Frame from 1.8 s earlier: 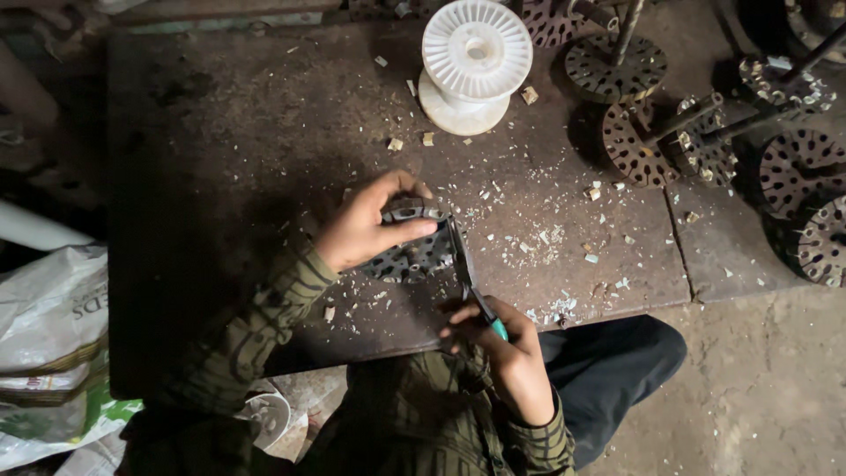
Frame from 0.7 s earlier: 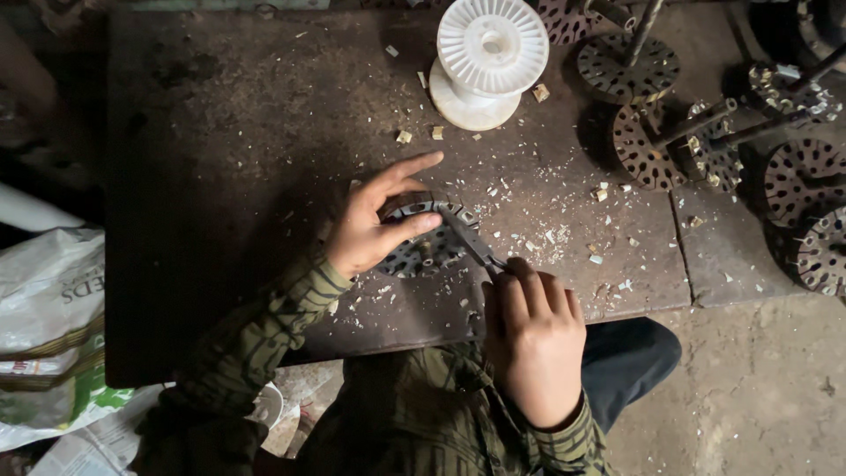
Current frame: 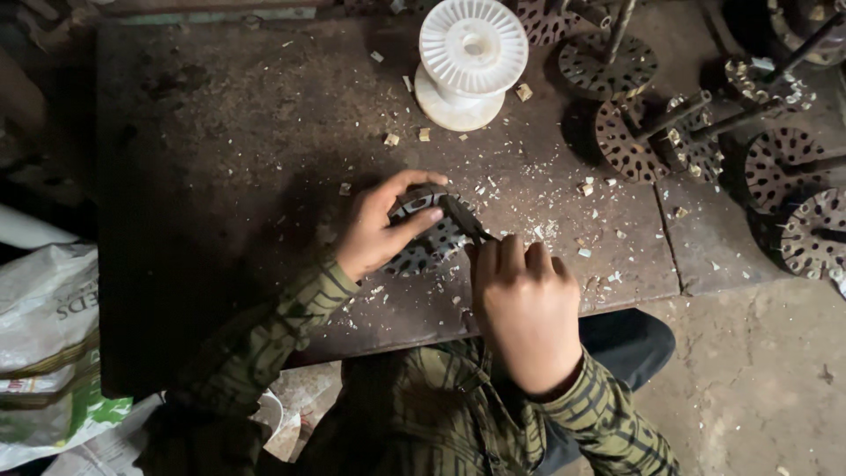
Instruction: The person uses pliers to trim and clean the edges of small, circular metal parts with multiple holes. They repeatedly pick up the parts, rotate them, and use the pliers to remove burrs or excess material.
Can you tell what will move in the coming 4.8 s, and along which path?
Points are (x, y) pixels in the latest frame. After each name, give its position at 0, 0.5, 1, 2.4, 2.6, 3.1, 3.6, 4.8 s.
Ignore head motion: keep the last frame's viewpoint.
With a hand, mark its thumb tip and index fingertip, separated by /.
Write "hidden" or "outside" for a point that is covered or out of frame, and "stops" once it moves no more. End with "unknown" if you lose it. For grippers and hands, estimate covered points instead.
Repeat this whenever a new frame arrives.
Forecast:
green-handled needle-nose pliers: (484, 239) (494, 260) (487, 259) (490, 278) (489, 271) (504, 267) (481, 272) (459, 268)
left hand: (437, 217)/(438, 184) (436, 221)/(431, 164) (436, 225)/(435, 164) (443, 231)/(440, 211) (444, 229)/(438, 204) (442, 222)/(438, 188) (444, 225)/(450, 190) (448, 216)/(445, 188)
right hand: (498, 262)/(507, 271) (493, 276)/(514, 290) (482, 276)/(503, 292) (493, 297)/(500, 287) (488, 289)/(498, 288) (501, 279)/(517, 292) (479, 287)/(493, 301) (458, 286)/(462, 301)

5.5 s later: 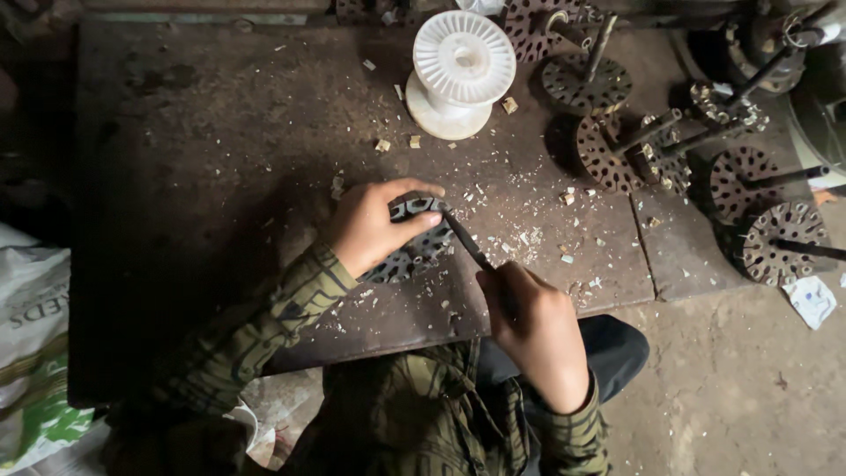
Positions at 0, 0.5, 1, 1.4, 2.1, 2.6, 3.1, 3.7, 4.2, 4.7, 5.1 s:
perforated metal disc with shaft: (407, 242) (409, 242) (417, 237) (416, 236) (421, 232) (423, 231) (419, 227) (412, 236) stops
green-handled needle-nose pliers: (482, 263) (489, 261) (504, 216) (490, 228) (515, 228) (509, 213) (507, 205) (507, 217) (504, 224) (494, 227) (502, 206)
left hand: (438, 219)/(438, 195) (440, 217)/(430, 194) (441, 220)/(439, 187) (442, 217)/(434, 199) (442, 215)/(427, 188) (444, 214)/(419, 187) (440, 212)/(426, 195) (434, 225)/(429, 194) stops
right hand: (485, 277)/(501, 285) (493, 279)/(506, 283) (508, 232)/(533, 236) (491, 241)/(509, 246) (533, 245)/(558, 258) (510, 229)/(540, 232) (510, 220)/(537, 223) (512, 236)/(534, 239) (511, 246)/(510, 239) (517, 253)/(506, 240) (522, 227)/(501, 221)

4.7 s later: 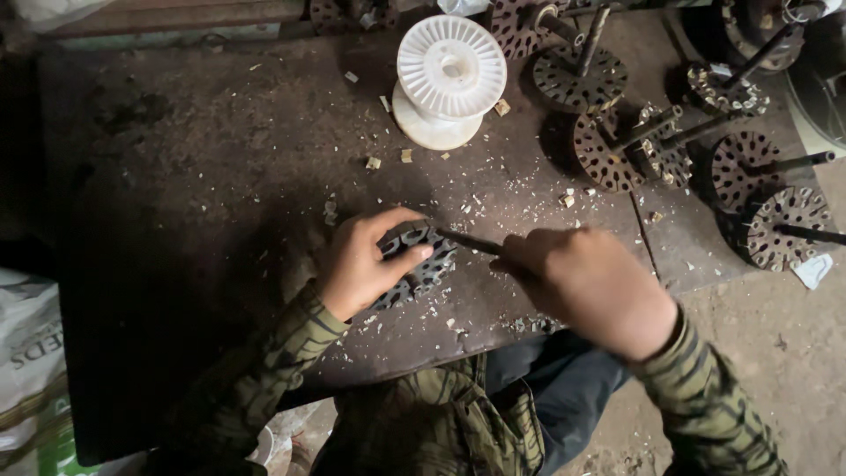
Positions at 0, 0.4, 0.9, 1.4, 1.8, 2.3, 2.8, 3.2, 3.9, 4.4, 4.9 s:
perforated metal disc with shaft: (410, 264) (412, 264) (413, 263) (403, 264) (393, 268) (386, 266) (382, 268) (388, 264) stops
green-handled needle-nose pliers: (494, 249) (501, 225) (495, 251) (534, 271) (467, 313) (444, 304) (430, 301) (425, 292) (508, 299) (432, 300) (429, 299)
left hand: (433, 247)/(424, 220) (430, 246)/(428, 220) (429, 247)/(424, 217) (419, 254)/(419, 225) (420, 257)/(424, 230) (411, 248)/(420, 220) (404, 252)/(418, 225) (402, 247)/(411, 221) (400, 255)/(414, 216) (403, 250)/(409, 227) (405, 250)/(406, 232)
right hand: (520, 274)/(508, 261) (523, 246)/(501, 239) (529, 259)/(510, 252) (556, 293)/(562, 285) (484, 340)/(467, 346) (458, 335)/(434, 337) (459, 321)/(432, 334) (456, 305)/(444, 339) (517, 329)/(494, 349) (436, 327)/(421, 327) (435, 329)/(424, 331)

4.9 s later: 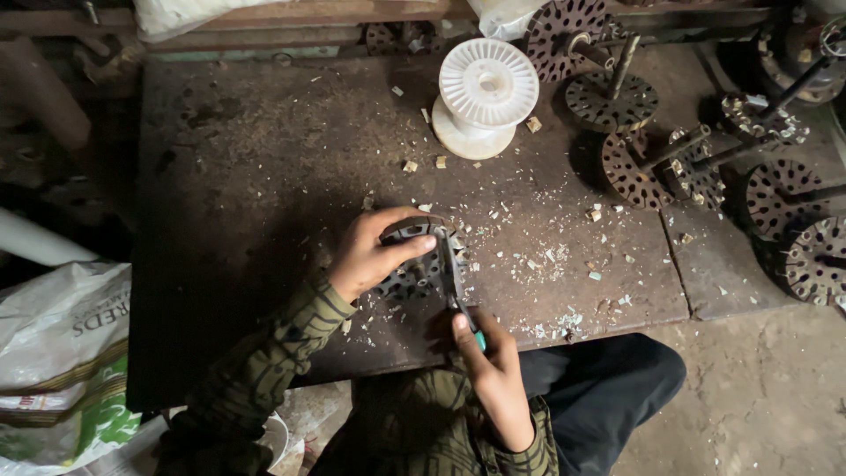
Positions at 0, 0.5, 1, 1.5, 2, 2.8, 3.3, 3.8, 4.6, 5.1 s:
perforated metal disc with shaft: (418, 262) (418, 262) (416, 262) (418, 264) (407, 267) (408, 267) (402, 273) (403, 277) (436, 295) (438, 303)
green-handled needle-nose pliers: (453, 294) (462, 294) (461, 291) (517, 288) (450, 290) (468, 308) (476, 314) (467, 317) (576, 372) (533, 353)
left hand: (431, 244)/(433, 228) (431, 244)/(432, 227) (431, 244)/(429, 226) (429, 244)/(430, 226) (422, 250)/(435, 222) (427, 237)/(420, 223) (410, 242)/(407, 234) (405, 251)/(400, 238) (450, 298)/(437, 281) (450, 310)/(441, 289)
right hand: (458, 321)/(448, 325) (468, 317)/(453, 321) (469, 316)/(471, 307) (519, 324)/(486, 311) (476, 306)/(447, 328) (485, 330)/(463, 342) (491, 339)/(468, 347) (484, 346)/(462, 351) (607, 357)/(576, 348) (555, 367)/(554, 346)

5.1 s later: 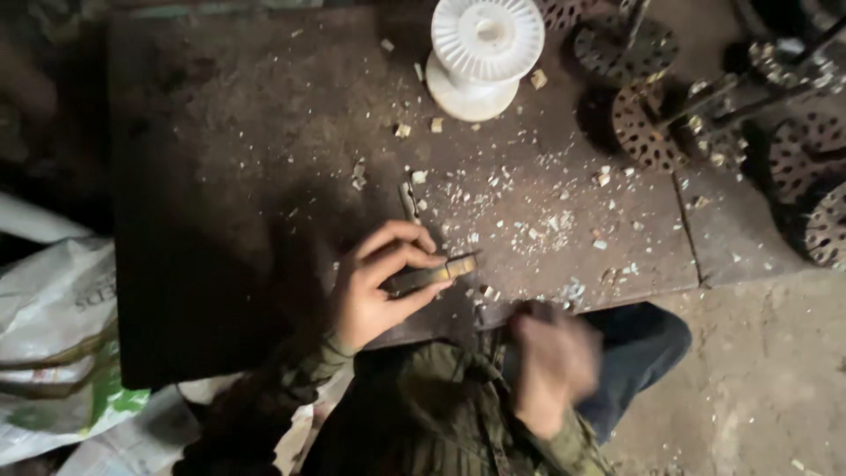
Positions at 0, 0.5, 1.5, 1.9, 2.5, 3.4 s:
perforated metal disc with shaft: (427, 276) (423, 278) (420, 242) (418, 242) (420, 240) (418, 233)
green-handled needle-nose pliers: (529, 324) (523, 319) (469, 303) (462, 304) (463, 281) (484, 273)
left hand: (440, 283)/(429, 262) (438, 287)/(426, 261) (423, 220)/(411, 202) (429, 213)/(412, 195) (425, 225)/(419, 195) (427, 221)/(420, 193)
right hand: (551, 339)/(551, 317) (534, 352)/(543, 335) (477, 339)/(477, 332) (468, 338)/(473, 328) (474, 305)/(459, 317) (516, 290)/(515, 322)

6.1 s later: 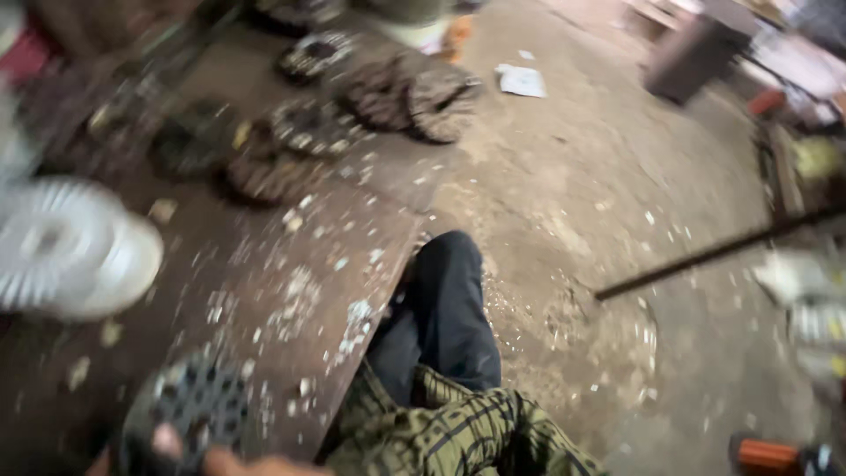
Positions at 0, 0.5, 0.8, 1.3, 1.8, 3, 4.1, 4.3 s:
perforated metal disc with shaft: (189, 416) (114, 470) (121, 465) (127, 457) (126, 450) (131, 459) (135, 456) (139, 456)
green-handled needle-nose pliers: hidden outside outside outside outside outside (215, 437) (252, 437)
left hand: (165, 426)/(117, 422) outside/(51, 472) outside/(72, 465) outside/(91, 461) (127, 474)/(95, 453) (127, 464)/(75, 462) (133, 453)/(101, 455) (148, 443)/(124, 456)
right hand: (280, 415)/(275, 360) outside (149, 475)/outside (163, 467)/outside outside outside/(157, 471) (222, 447)/(195, 427) (260, 440)/(236, 421)

